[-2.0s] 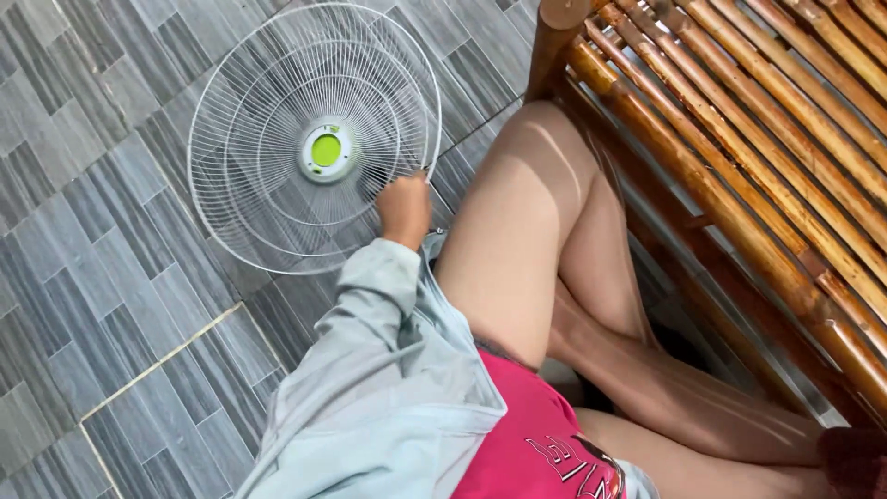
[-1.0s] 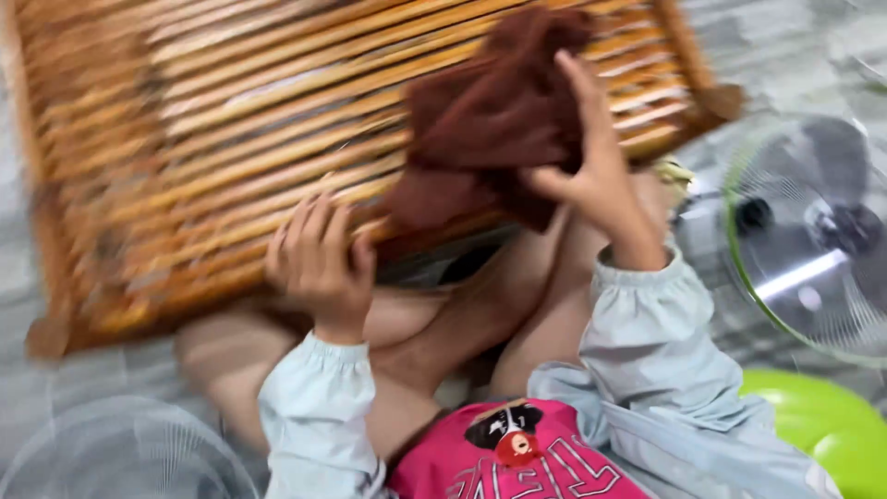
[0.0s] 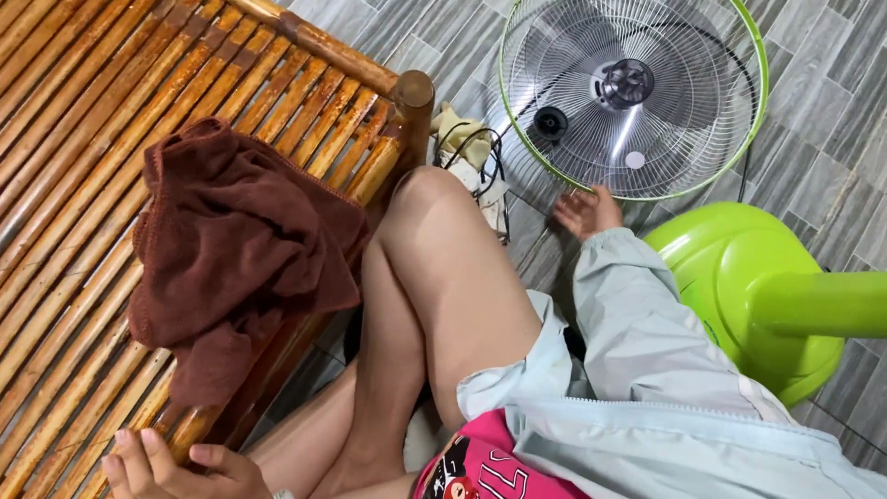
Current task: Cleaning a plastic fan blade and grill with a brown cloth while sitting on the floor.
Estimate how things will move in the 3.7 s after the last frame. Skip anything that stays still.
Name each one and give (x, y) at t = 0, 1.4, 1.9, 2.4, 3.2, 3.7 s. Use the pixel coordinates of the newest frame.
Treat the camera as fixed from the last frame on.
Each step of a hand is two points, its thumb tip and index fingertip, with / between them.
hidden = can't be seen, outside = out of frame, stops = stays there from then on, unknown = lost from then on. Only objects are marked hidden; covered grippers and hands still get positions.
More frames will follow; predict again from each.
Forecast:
clear plastic three-wing fan blade: (624, 83) outside outside (89, 143) outside outside
left hand: (190, 446)/(149, 430) (184, 435)/(144, 421) (190, 442)/(145, 430) (177, 465)/(127, 449) (175, 469)/(119, 453) outside
right hand: (597, 185)/(578, 190) outside outside unknown

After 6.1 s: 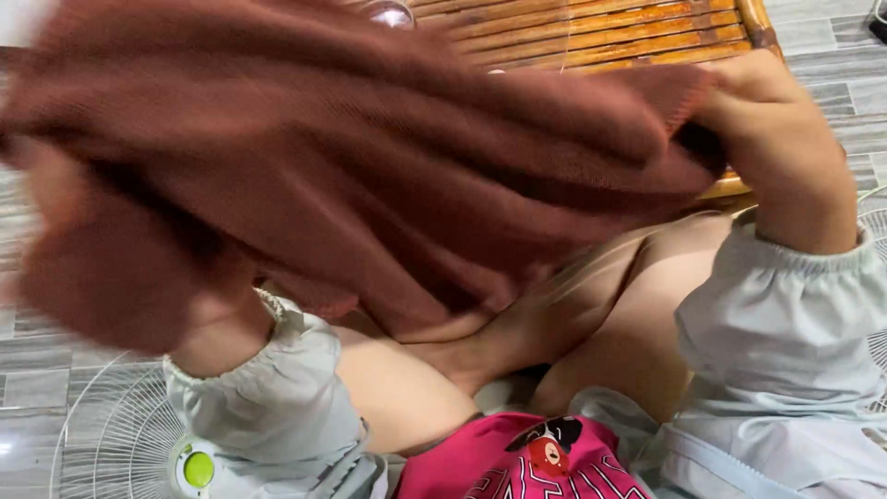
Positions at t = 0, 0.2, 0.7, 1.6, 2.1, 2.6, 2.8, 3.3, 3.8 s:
brown cloth: (374, 152) (449, 169) (795, 208) (609, 213) (554, 273) (612, 260) (738, 225) (720, 205) (602, 162)
clear plastic three-wing fan blade: (391, 17) (391, 17) (391, 17) (391, 17) (391, 17) (391, 17) (391, 17) (391, 17) (470, 78)
left hand: (156, 163)/(149, 139) (221, 199)/(191, 149) (551, 341)/(522, 160) (354, 248)/(340, 250) (419, 303)/(394, 281) (432, 265)/(407, 219) (531, 279)/(550, 246) (361, 182)/(363, 154) (370, 193)/(348, 166)
right hand: (696, 86)/(674, 85) (765, 88)/(701, 36) outside/(866, 100) outside/(876, 135) (833, 278)/(689, 183) (719, 285)/(713, 205) (699, 216)/(763, 146) (828, 166)/(839, 125) (523, 157)/(513, 135)

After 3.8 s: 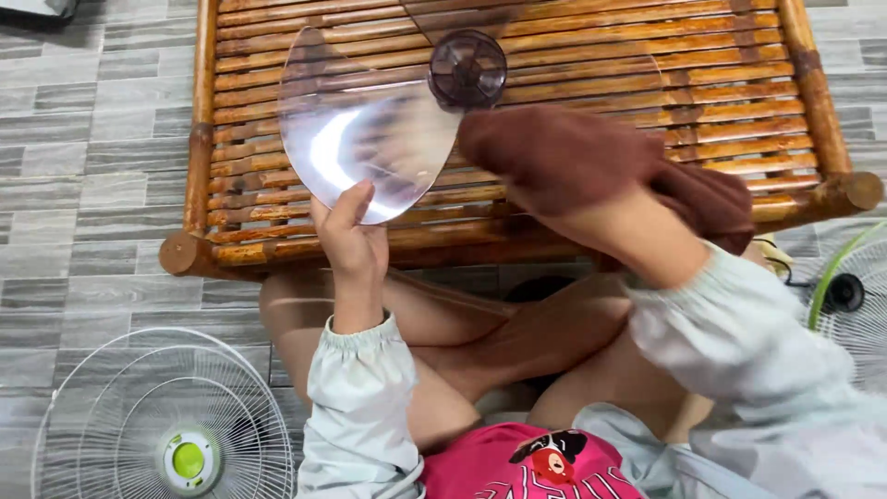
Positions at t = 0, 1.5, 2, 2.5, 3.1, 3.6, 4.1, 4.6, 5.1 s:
brown cloth: (603, 169) (633, 145) (644, 149) (635, 159) (634, 189) (650, 200) (636, 196) (629, 202) (658, 196)
clear plastic three-wing fan blade: (467, 71) (459, 62) (467, 56) (466, 60) (463, 63) (436, 51) (422, 41) (410, 44) (414, 46)
left hand: (358, 189)/(336, 158) (364, 185)/(318, 129) (362, 182)/(319, 133) (363, 184)/(322, 140) (363, 185)/(319, 143) (358, 175)/(321, 147) (356, 173)/(314, 151) (356, 180)/(314, 162) (356, 183)/(320, 156)
right hand: (519, 159)/(510, 134) (533, 107)/(520, 97) (516, 111)/(535, 102) (484, 151)/(514, 144) (508, 182)/(513, 172) (537, 229)/(550, 184) (518, 230)/(542, 193) (506, 222)/(548, 193) (559, 200)/(568, 179)

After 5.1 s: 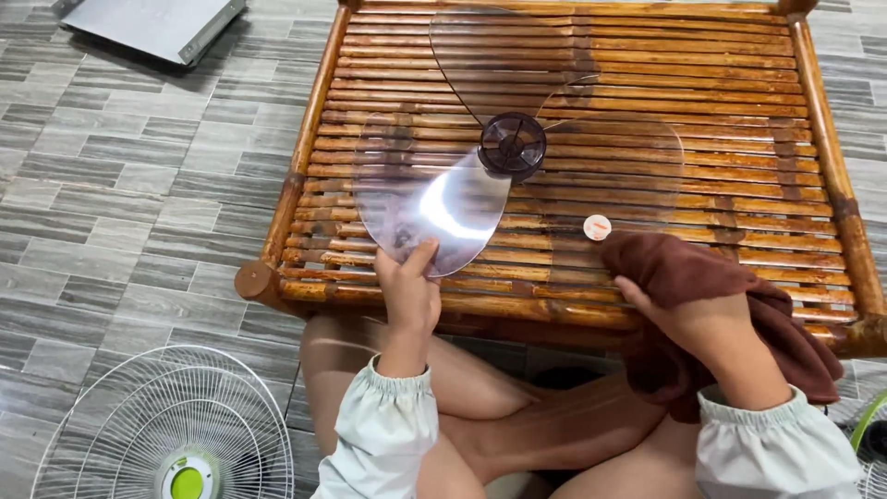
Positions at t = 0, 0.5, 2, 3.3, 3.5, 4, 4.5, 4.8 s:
brown cloth: (714, 305) (722, 310) (723, 315) (684, 254) (687, 242) (678, 246) (673, 247) (687, 234)
clear plastic three-wing fan blade: (513, 146) (508, 149) (527, 149) (508, 167) (510, 165) (500, 167) (479, 155) (509, 170)
left hand: (430, 243)/(402, 214) (428, 243)/(393, 216) (441, 246)/(401, 204) (445, 262)/(391, 190) (542, 197)/(544, 144) (625, 139)/(624, 139) (576, 81)/(569, 74) (632, 123)/(633, 124)
right hand: (615, 291)/(625, 273) (604, 317)/(643, 291) (664, 218)/(694, 214) (689, 177)/(686, 175) (687, 171)/(686, 168) (679, 170)/(676, 166) (677, 167)/(679, 162) (726, 146)/(711, 140)

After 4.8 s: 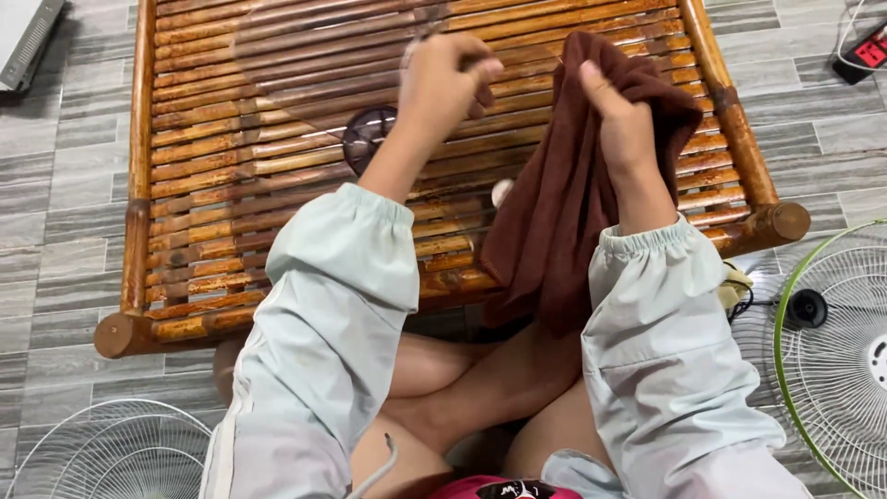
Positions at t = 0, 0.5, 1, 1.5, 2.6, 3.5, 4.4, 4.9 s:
brown cloth: (575, 173) (572, 202) (570, 209) (577, 186) (566, 214) (566, 209) (571, 197) (577, 249)
clear plastic three-wing fan blade: (377, 144) (387, 159) (396, 169) (402, 165) (395, 161) (393, 157) (404, 160) (396, 158)
left hand: (489, 65)/(492, 65) (507, 99)/(507, 92) (498, 90)/(496, 83) (506, 101)/(504, 93) (501, 83)/(503, 81) (507, 81)/(509, 81) (510, 84)/(512, 91) (502, 76)/(507, 82)
right hand: (591, 72)/(581, 65) (543, 102)/(567, 117) (554, 106)/(578, 118) (550, 91)/(576, 107) (557, 96)/(582, 112) (560, 85)/(571, 76) (567, 77)/(584, 81) (583, 145)/(601, 145)

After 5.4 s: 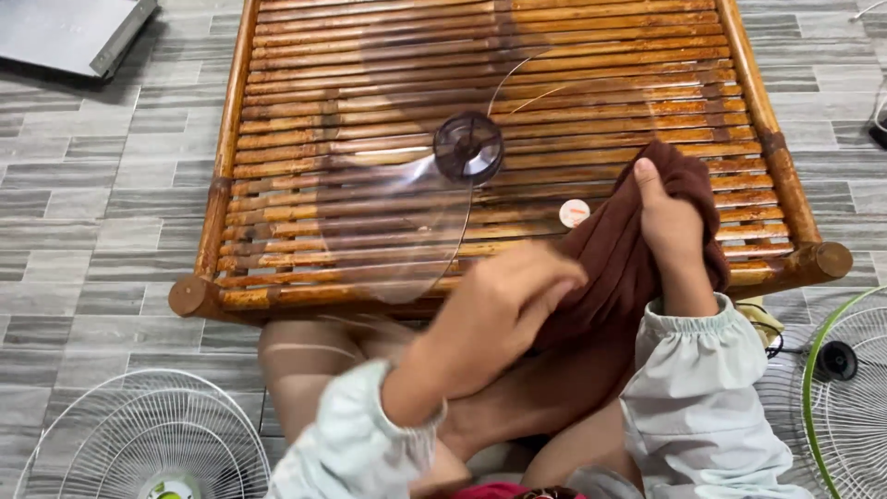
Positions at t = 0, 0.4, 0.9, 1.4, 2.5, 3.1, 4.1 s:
brown cloth: (631, 249) (603, 276) (684, 252) (613, 219) (634, 249) (598, 230) (593, 229)
clear plastic three-wing fan blade: (467, 147) (462, 148) (444, 145) (460, 149) (494, 164) (505, 176) (500, 178)
left hand: (559, 274)/(570, 264) (483, 248)/(480, 228) (445, 237)/(447, 203) (440, 245)/(449, 212) (452, 263)/(466, 232) (438, 253)/(465, 235) (440, 251)/(476, 223)
right hand: (645, 169)/(655, 172) (626, 197)/(621, 203) (767, 150)/(743, 144) (676, 129)/(606, 141) (622, 220)/(614, 184) (573, 208)/(570, 192) (577, 215)/(568, 195)

